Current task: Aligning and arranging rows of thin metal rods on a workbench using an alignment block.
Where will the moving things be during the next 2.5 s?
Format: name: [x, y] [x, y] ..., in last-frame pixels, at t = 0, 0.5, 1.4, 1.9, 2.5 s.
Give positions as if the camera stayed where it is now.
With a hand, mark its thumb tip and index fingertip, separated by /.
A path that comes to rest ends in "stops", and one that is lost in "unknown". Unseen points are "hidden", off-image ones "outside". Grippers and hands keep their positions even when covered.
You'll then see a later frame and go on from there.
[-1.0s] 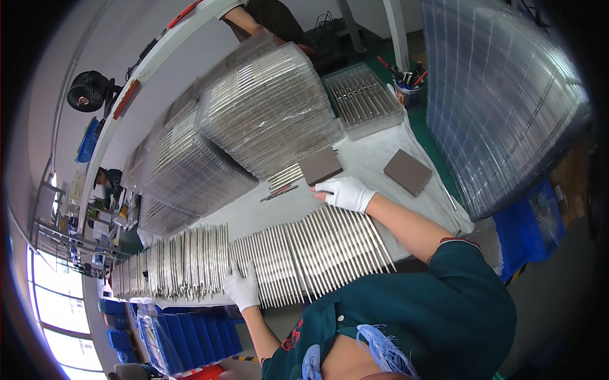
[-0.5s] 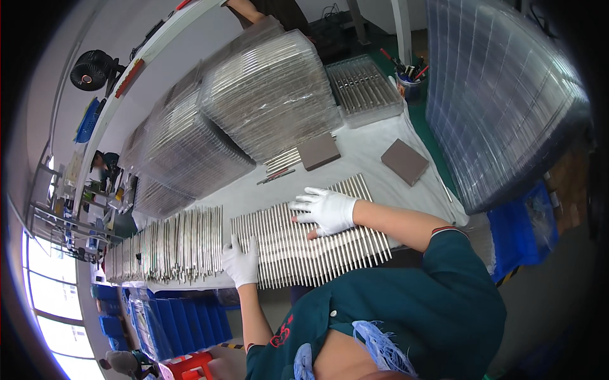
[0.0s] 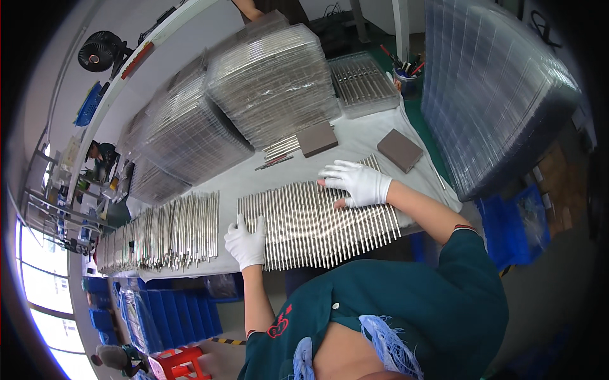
left hand: [261, 219]/[238, 216] [217, 242]/[220, 233] [202, 243]/[211, 237] [197, 248]/[207, 239] [190, 252]/[204, 240]
right hand: [334, 206]/[319, 180] [326, 166]/[319, 137] [339, 142]/[333, 125] [344, 137]/[338, 120] [338, 142]/[333, 126]

